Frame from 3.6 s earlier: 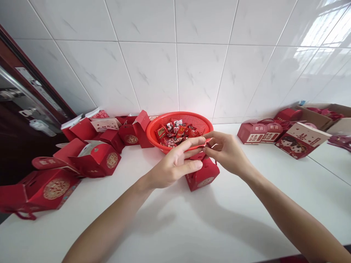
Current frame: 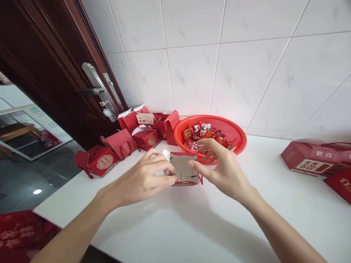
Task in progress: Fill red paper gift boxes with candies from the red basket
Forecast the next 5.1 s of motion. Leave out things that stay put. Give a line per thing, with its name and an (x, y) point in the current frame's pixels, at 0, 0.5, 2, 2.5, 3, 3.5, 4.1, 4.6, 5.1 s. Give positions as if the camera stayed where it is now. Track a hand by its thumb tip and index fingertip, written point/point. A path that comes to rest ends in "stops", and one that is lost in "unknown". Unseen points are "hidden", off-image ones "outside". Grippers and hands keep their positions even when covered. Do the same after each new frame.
red gift box with round gold emblem and white interior: (184, 169) (197, 180) (195, 184) (202, 188) (200, 186) stops
left hand: (171, 177)/(175, 186) (185, 193)/(187, 194) (174, 180)/(193, 170) (195, 181)/(196, 162) (192, 152)/(190, 152) (211, 142)/(209, 134) (202, 126)/(202, 121) (205, 123)/(206, 114) (207, 134)/(206, 131)
right hand: (193, 160)/(195, 147) (204, 172)/(212, 176) (208, 198)/(213, 186) (218, 200)/(222, 179) (223, 154)/(231, 155) (215, 146)/(222, 154) stops

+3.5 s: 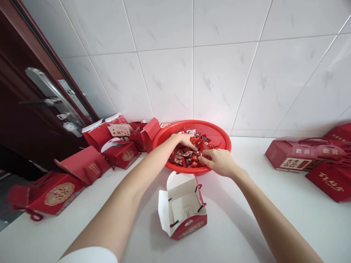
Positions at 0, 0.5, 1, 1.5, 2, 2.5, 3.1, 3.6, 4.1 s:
bunch of red and gold wrapped candies: hidden hidden hidden hidden hidden hidden (194, 134) (209, 135) (205, 134)
left hand: (196, 150)/(194, 142) (186, 133)/(185, 128) (189, 130)/(189, 120) (192, 141)/(191, 138) (194, 142)/(193, 137) (188, 134)/(190, 138) (192, 133)/(192, 135) (197, 141)/(199, 144) (199, 137)/(196, 140)
right hand: (199, 156)/(208, 164) (199, 156)/(208, 164) (200, 155)/(208, 163) (200, 157)/(209, 163) (199, 157)/(207, 163) (199, 156)/(208, 162) (201, 152)/(204, 157) (213, 131)/(212, 142) (210, 135)/(211, 142)

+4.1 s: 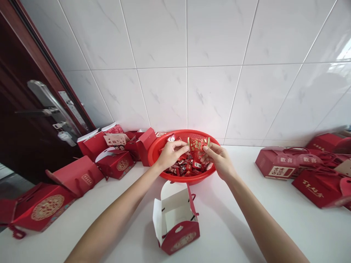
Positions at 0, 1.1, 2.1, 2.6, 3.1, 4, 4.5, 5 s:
bunch of red and gold wrapped candies: (199, 145) (213, 143) (212, 144) (208, 143) (206, 142) (204, 144) stops
right hand: (202, 146)/(204, 152) (210, 143)/(211, 146) (211, 140)/(209, 142) (206, 142)/(204, 142) (201, 147)/(203, 142) (198, 150)/(201, 144) (197, 147)/(200, 145) (197, 146)/(201, 145)

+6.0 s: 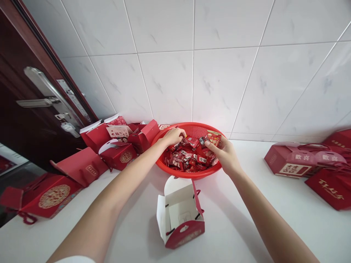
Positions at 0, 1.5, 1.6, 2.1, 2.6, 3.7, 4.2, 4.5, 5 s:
left hand: (179, 137)/(186, 137) (191, 136)/(187, 141) (189, 140)/(189, 142) (186, 161)/(184, 157) (193, 145)/(194, 149) (199, 140)/(200, 134) (202, 141)/(199, 138) (195, 143)/(196, 139) (182, 157)/(179, 155)

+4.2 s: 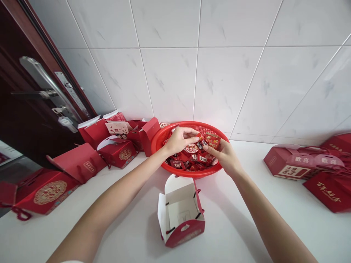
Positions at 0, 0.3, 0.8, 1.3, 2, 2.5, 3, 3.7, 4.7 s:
bunch of red and gold wrapped candies: (209, 142) (210, 142) (211, 142) (211, 142) (211, 142) (212, 142) (211, 144) (220, 135) (228, 134)
left hand: (204, 141)/(201, 137) (196, 142)/(197, 138) (182, 156)/(179, 154) (176, 151)/(183, 148) (188, 140)/(189, 138) (187, 141)/(189, 134) (181, 147)/(184, 142) (185, 165)/(193, 153) (183, 155)/(186, 142)
right hand: (202, 144)/(203, 142) (202, 144)/(205, 140) (202, 145)/(204, 140) (202, 145)/(204, 141) (202, 145)/(205, 142) (204, 145)/(205, 144) (202, 151)/(201, 141) (214, 138)/(214, 138) (223, 132)/(223, 134)

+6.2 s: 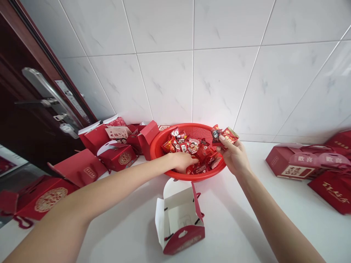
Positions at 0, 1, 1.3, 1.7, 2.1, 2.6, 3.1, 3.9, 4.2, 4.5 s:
orange and red candy packet: hidden hidden hidden (205, 148) (187, 136) (192, 136) (192, 136) (193, 137) (193, 137) hidden
left hand: (184, 175)/(196, 167) (183, 155)/(188, 154) (189, 153)/(195, 144) (199, 150)/(199, 152) (183, 142)/(184, 140) (192, 142)/(197, 135) (200, 137)/(205, 138) (211, 159)/(209, 154) (207, 162)/(206, 158) (204, 151)/(203, 144)

